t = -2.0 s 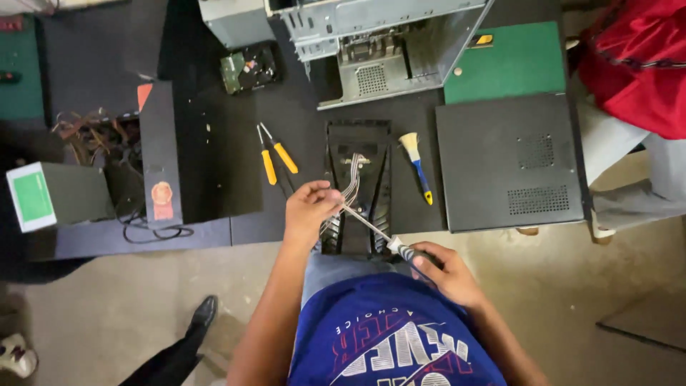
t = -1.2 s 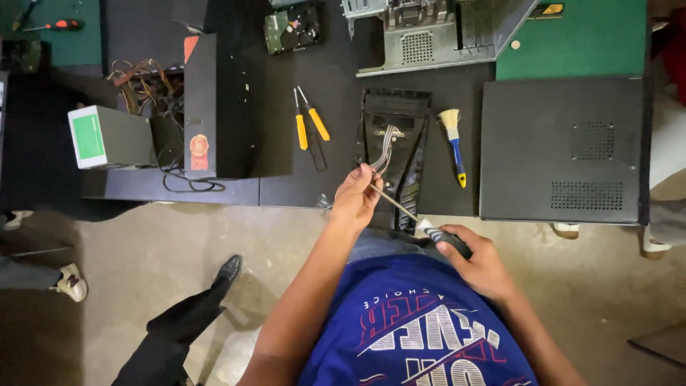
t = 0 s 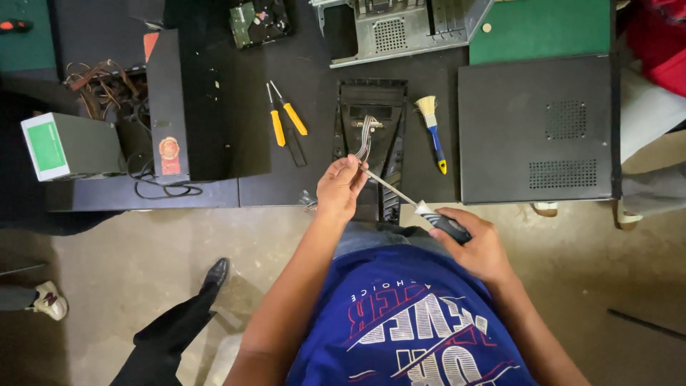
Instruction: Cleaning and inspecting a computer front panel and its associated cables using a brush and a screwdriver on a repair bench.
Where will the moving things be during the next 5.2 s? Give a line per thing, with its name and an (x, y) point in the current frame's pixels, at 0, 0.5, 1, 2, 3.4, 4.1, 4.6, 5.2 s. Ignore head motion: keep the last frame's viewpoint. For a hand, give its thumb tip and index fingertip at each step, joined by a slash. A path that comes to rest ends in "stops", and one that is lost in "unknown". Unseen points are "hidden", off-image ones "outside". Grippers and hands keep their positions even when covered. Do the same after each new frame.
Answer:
screwdriver with black and grey handle: (421, 208) (417, 201) (436, 158) (425, 143) (432, 127) (454, 148) (409, 149) (415, 151)
left hand: (352, 155)/(350, 162) (365, 152)/(358, 153) (397, 141)/(401, 137) (403, 141)/(397, 134) (409, 151)/(390, 125) (375, 143)/(375, 134) (363, 165)/(363, 164) (361, 165)/(365, 166)
right hand: (434, 232)/(438, 212) (427, 219)/(434, 208) (446, 174)/(458, 164) (437, 161)/(447, 146) (445, 143)/(453, 122) (464, 167)/(476, 150) (416, 168)/(426, 152) (421, 169)/(431, 157)

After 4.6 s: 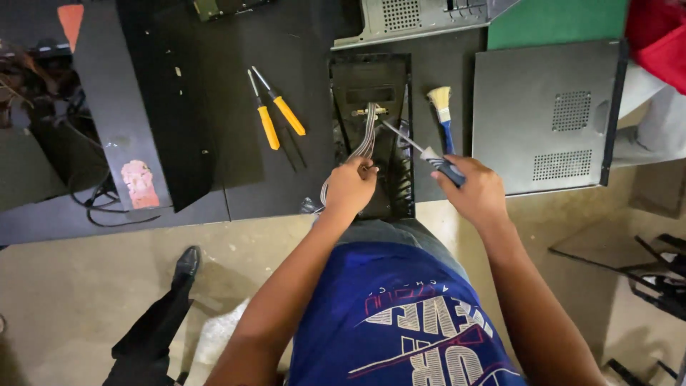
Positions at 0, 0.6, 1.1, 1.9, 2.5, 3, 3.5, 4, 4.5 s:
screwdriver with black and grey handle: (428, 154) (432, 154) (427, 154) (433, 152) (441, 164) (446, 171) (453, 182) (432, 183) (428, 188)
left hand: (374, 170)/(371, 166) (375, 172)/(377, 171) (365, 178)/(370, 176) (368, 169)/(369, 167) (379, 151)/(375, 146) (360, 143)/(360, 144) (382, 140)/(380, 139) (369, 141)/(364, 127) (370, 142)/(365, 131)
right hand: (436, 176)/(446, 158) (439, 175)/(448, 160) (438, 174)/(445, 157) (445, 172)/(453, 155) (455, 185)/(460, 166) (457, 194)/(463, 174) (461, 205)/(469, 184) (445, 207)/(450, 187) (438, 210)/(446, 191)

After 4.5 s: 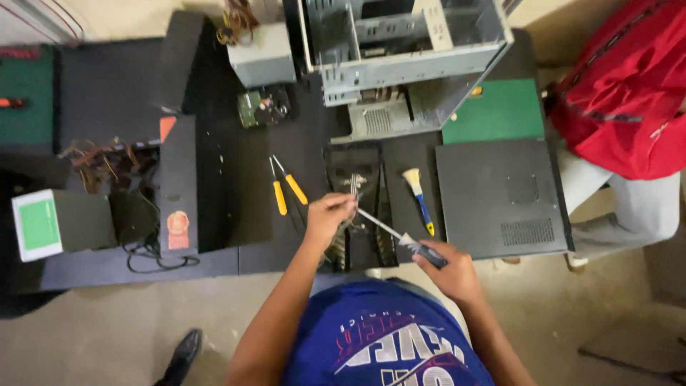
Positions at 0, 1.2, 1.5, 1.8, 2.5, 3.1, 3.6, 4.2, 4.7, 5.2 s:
screwdriver with black and grey handle: (405, 240) (412, 228) (411, 227) (408, 223) (420, 216) (415, 214) (416, 216) (411, 222) (412, 232) (408, 235)
left hand: (356, 204)/(353, 196) (368, 185)/(370, 180) (368, 184)/(370, 178) (371, 181)/(363, 167) (380, 184)/(385, 181) (379, 183)/(383, 180) (377, 182)/(381, 181) (369, 193)/(373, 192) (369, 194)/(373, 195) (366, 197)/(371, 198)
right hand: (415, 258)/(420, 243) (417, 248)/(428, 235) (415, 245)/(426, 231) (418, 240)/(420, 236) (429, 231)/(435, 224) (418, 231)/(429, 221) (421, 233)/(434, 222) (418, 240)/(427, 225) (416, 247)/(426, 239) (422, 245)/(423, 242)

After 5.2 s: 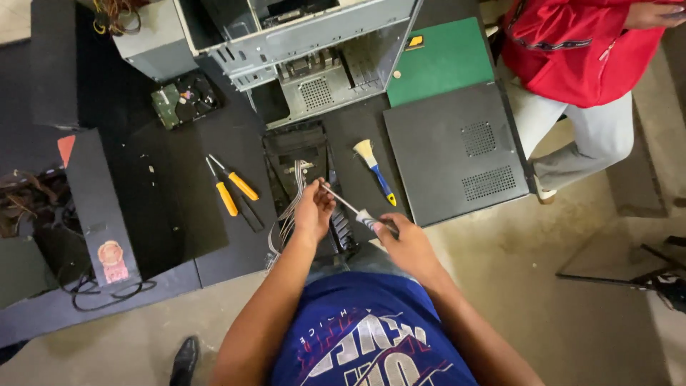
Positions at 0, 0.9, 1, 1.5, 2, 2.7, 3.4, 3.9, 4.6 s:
screwdriver with black and grey handle: (362, 217) (371, 185) (368, 184) (383, 184) (394, 199) (401, 207) (393, 205) stops
left hand: (318, 182)/(323, 181) (329, 165)/(343, 162) (323, 163)/(338, 163) (325, 165)/(329, 170) (312, 160)/(310, 164) (324, 163)/(322, 169) (314, 159)/(312, 160) (319, 163)/(314, 168) (319, 163)/(316, 166)
right hand: (376, 225)/(380, 220) (386, 201)/(390, 187) (382, 202)/(386, 186) (398, 200)/(401, 184) (410, 215)/(414, 202) (413, 224)/(418, 209) (406, 222)/(410, 207) stops

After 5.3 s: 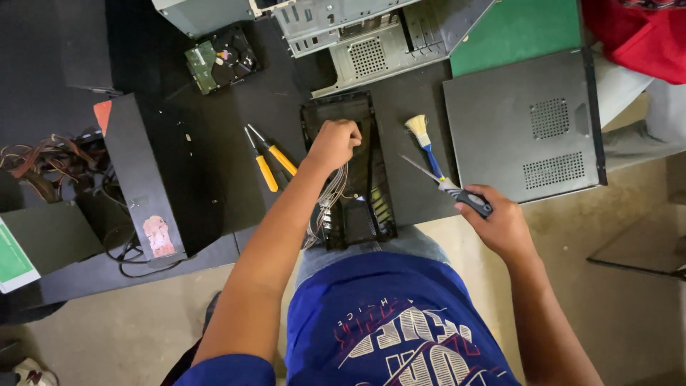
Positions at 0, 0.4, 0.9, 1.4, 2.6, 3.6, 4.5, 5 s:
screwdriver with black and grey handle: (446, 186) (440, 187) (409, 149) (397, 139) (357, 137) (362, 127) (365, 120) (360, 122)
left hand: (360, 142)/(356, 142) (356, 147)/(356, 145) (367, 148)/(360, 150) (364, 140)/(358, 145) (364, 143)/(364, 142) (369, 141)/(365, 115) (382, 139)/(365, 92) (387, 139)/(367, 118)
right hand: (461, 206)/(467, 189) (454, 208)/(460, 189) (427, 164)/(429, 141) (415, 149)/(415, 129) (354, 127)/(383, 131) (368, 111)/(365, 84) (372, 130)/(385, 128) (363, 111)/(386, 132)

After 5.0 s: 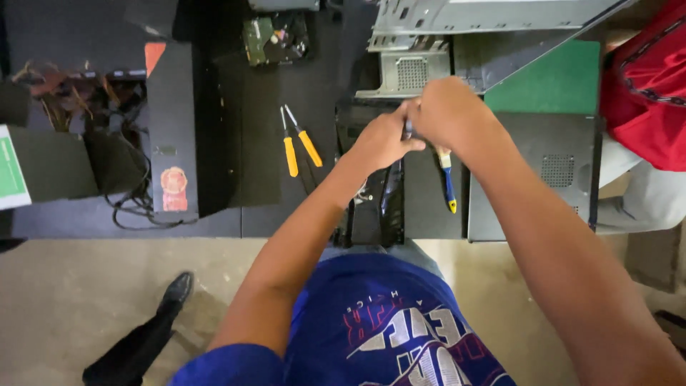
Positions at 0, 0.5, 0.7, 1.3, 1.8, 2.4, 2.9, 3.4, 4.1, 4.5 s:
screwdriver with black and grey handle: (408, 129) (416, 129) (416, 125) (408, 133) (403, 136) (405, 132) (403, 144) (429, 177) (459, 246) (423, 215)
left hand: (428, 151)/(412, 128) (423, 146)/(416, 105) (423, 142)/(417, 108) (424, 145)/(417, 131) (424, 151)/(416, 121) (412, 146)/(416, 114) (321, 174)/(314, 158) (274, 314)/(276, 318) (333, 231)/(318, 245) (348, 234)/(347, 240)
right hand: (418, 119)/(433, 143) (414, 102)/(444, 124) (407, 137)/(418, 118) (410, 136)/(413, 126) (416, 133)/(423, 136) (418, 146)/(428, 139) (408, 148)/(428, 158) (449, 191)/(452, 178) (451, 275)/(448, 257) (405, 233)/(411, 235)

